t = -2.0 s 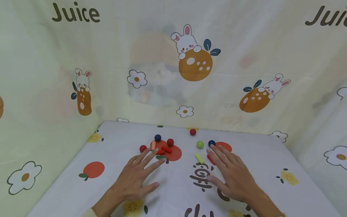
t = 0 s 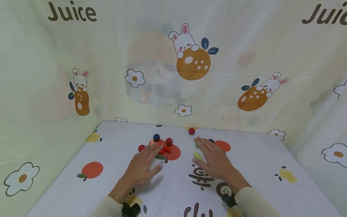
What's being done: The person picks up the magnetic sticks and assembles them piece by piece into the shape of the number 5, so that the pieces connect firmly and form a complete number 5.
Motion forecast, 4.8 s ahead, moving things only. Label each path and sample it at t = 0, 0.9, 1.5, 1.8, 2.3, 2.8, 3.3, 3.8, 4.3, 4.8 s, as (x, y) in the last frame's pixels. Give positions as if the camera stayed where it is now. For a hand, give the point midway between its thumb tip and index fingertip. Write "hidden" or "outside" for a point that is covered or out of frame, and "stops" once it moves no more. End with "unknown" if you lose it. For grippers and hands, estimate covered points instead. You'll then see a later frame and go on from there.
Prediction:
left hand: (168, 154) (157, 146) (152, 144) stops
right hand: (198, 149) (197, 147) (198, 144) (196, 141) (197, 141) (200, 140) (202, 141) stops

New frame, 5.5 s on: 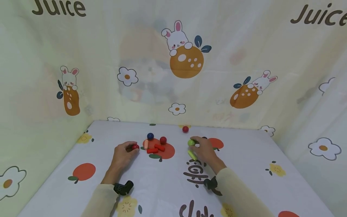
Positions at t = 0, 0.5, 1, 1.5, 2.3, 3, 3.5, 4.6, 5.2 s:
light green ball: (191, 143) (188, 147) (186, 149) (185, 152) (184, 155) stops
right hand: (195, 141) (192, 145) (191, 148) (189, 150) (188, 153) (188, 152) (190, 152) (197, 147) (199, 151)

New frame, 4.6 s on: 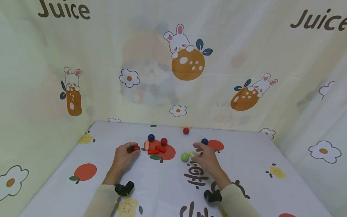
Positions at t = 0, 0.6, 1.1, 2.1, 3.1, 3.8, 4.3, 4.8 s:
yellow-green magnetic stick: (192, 155) (192, 155) (192, 155) (194, 155) (197, 144) (195, 145) (194, 148) (192, 151)

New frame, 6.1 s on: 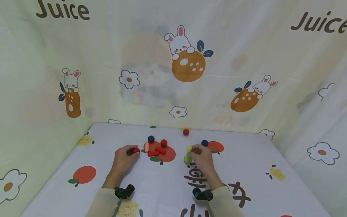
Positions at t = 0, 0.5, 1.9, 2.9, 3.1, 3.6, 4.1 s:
yellow-green magnetic stick: (189, 150) (186, 150) (177, 158) stops
right hand: (194, 149) (191, 149) (187, 155) stops

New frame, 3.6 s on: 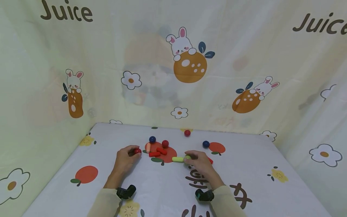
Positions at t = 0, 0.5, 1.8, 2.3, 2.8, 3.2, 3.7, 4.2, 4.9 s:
right hand: (190, 154) (189, 156) (190, 157) (190, 157) (192, 153) (198, 146) (208, 141) stops

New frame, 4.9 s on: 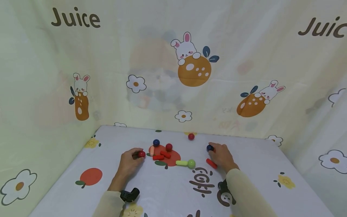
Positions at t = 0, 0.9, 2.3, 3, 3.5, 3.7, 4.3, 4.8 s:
dark blue ball: (210, 148) (211, 148) (197, 145) (185, 151) (179, 155) (177, 156) (174, 159) (172, 160)
right hand: (214, 146) (215, 147) (202, 143) (189, 150) (184, 153) (182, 155) (178, 157) (177, 159)

